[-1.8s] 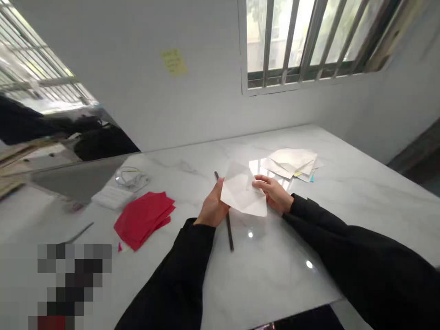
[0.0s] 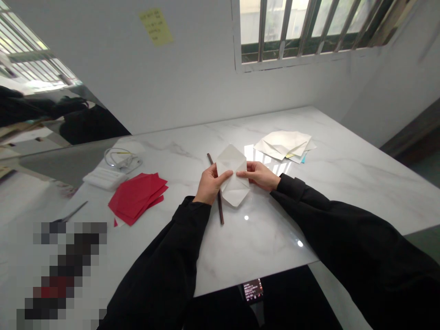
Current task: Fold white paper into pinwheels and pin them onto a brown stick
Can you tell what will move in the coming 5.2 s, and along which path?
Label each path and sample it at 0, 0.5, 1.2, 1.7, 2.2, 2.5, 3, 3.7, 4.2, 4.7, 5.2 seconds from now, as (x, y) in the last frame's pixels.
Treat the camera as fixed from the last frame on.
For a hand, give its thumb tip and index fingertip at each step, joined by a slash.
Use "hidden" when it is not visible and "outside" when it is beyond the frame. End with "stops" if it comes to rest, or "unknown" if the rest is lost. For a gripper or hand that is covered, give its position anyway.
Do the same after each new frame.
white paper with folded flaps: (232, 176) (234, 171) (233, 175) (233, 174) (234, 174) (235, 175) (233, 174) (235, 175) (242, 163) (240, 159) (236, 163)
left hand: (234, 171)/(230, 164) (229, 166)/(229, 162) (233, 172)/(231, 168) (231, 169)/(232, 167) (234, 172)/(232, 169) (235, 174)/(233, 170) (234, 173)/(231, 168) (227, 165)/(226, 166) (230, 172)/(225, 156) (237, 175)/(233, 174) (236, 174)/(221, 156)
right hand: (237, 175)/(234, 170) (238, 169)/(236, 168) (234, 173)/(235, 177) (235, 171)/(235, 174) (235, 172)/(233, 173) (235, 172)/(233, 175) (235, 175)/(234, 176) (234, 174)/(233, 176) (241, 162)/(239, 163) stops

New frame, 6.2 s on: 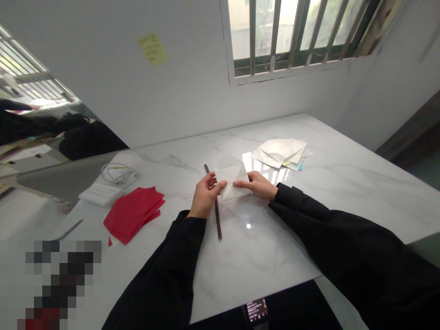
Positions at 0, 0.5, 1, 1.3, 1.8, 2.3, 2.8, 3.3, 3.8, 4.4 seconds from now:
white paper with folded flaps: (232, 178) (232, 182) (234, 187) (232, 188) (231, 188) (233, 184) (232, 185) (232, 185) (227, 184) (228, 184)
left hand: (228, 182)/(223, 174) (224, 178)/(217, 166) (227, 179)/(228, 179) (232, 184)/(225, 170) (231, 184)/(226, 174) (224, 179)/(224, 171) (223, 176)/(223, 176) (225, 177)/(221, 179) (216, 173)/(215, 172) (221, 175)/(221, 173)
right hand: (233, 185)/(231, 185) (232, 188)/(231, 188) (232, 190)/(232, 190) (231, 192)/(231, 190) (233, 191)/(232, 191) (234, 182)/(232, 185) (233, 188)/(232, 187) (233, 190)/(232, 189) (233, 191)/(232, 191) (233, 194)/(230, 189)

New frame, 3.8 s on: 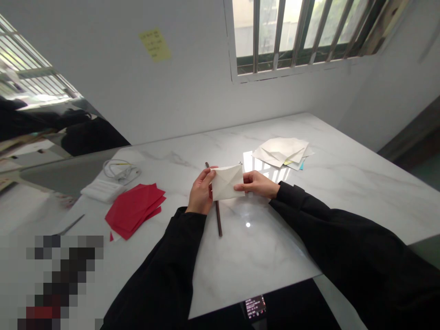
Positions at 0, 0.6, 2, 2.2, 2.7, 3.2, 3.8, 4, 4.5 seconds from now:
left hand: (217, 171)/(216, 170) (222, 173)/(222, 170) (232, 184)/(231, 174) (228, 179)/(230, 172) (231, 182)/(226, 168) (233, 182)/(232, 180) (235, 183)/(225, 167) (234, 183)/(225, 166) (237, 188)/(230, 171)
right hand: (234, 189)/(233, 189) (234, 192)/(231, 187) (234, 190)/(233, 186) (234, 188)/(232, 185) (233, 187)/(232, 185) (233, 189)/(233, 188) (234, 185)/(233, 187) (233, 184)/(233, 186) (238, 169)/(236, 181)

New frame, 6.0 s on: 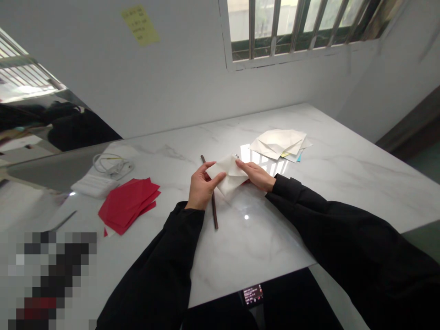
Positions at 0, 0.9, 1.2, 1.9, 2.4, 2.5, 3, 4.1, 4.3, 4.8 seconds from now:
right hand: (234, 160)/(232, 176) (229, 175)/(230, 177) (231, 167)/(232, 177) (230, 167)/(235, 180) (229, 171)/(235, 182) (229, 170)/(235, 182) (230, 167)/(234, 182) stops

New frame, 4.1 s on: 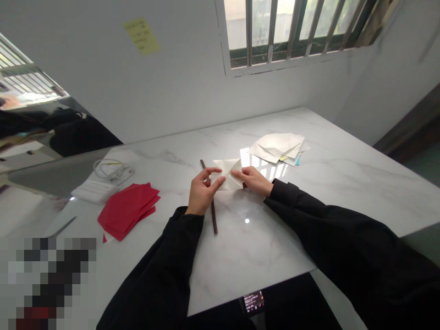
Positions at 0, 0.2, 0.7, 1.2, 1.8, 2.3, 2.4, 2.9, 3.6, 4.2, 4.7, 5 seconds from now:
left hand: (226, 179)/(221, 172) (227, 179)/(222, 174) (226, 177)/(220, 168) (229, 180)/(217, 159) (221, 175)/(211, 158) (214, 170)/(214, 163) (211, 168)/(213, 159) (220, 173)/(213, 160) (216, 171)/(213, 163) (224, 179)/(215, 163) (227, 180)/(215, 165) (221, 174)/(222, 174)
right hand: (229, 171)/(237, 184) (229, 170)/(236, 185) (229, 171)/(230, 180) (231, 168)/(230, 176) (229, 174)/(229, 177) (229, 173)/(229, 178) (229, 174)/(229, 177) (227, 180)/(229, 179) (229, 176)/(228, 179) (227, 178)/(232, 181) stops

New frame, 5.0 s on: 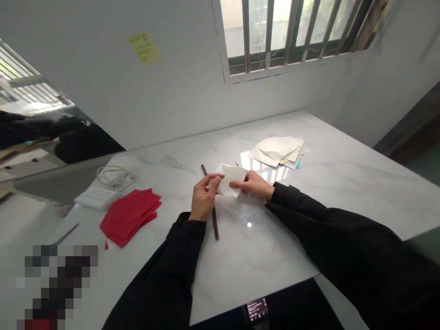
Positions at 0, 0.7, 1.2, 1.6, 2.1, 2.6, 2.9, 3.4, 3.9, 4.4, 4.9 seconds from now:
left hand: (222, 178)/(223, 178) (225, 182)/(216, 173) (226, 181)/(218, 175) (226, 182)/(219, 175) (228, 182)/(222, 175) (228, 183)/(222, 176) (229, 184)/(223, 176) (229, 182)/(224, 174) (228, 180)/(226, 175) (230, 182)/(227, 179) (228, 181)/(225, 179)
right hand: (229, 184)/(234, 186) (233, 168)/(233, 181) (229, 180)/(230, 184) (232, 171)/(234, 186) (227, 184)/(233, 189) (228, 183)/(233, 188) (228, 185)/(233, 188) (229, 182)/(233, 183) (229, 181)/(233, 183) (229, 181)/(232, 185) (229, 178)/(235, 186)

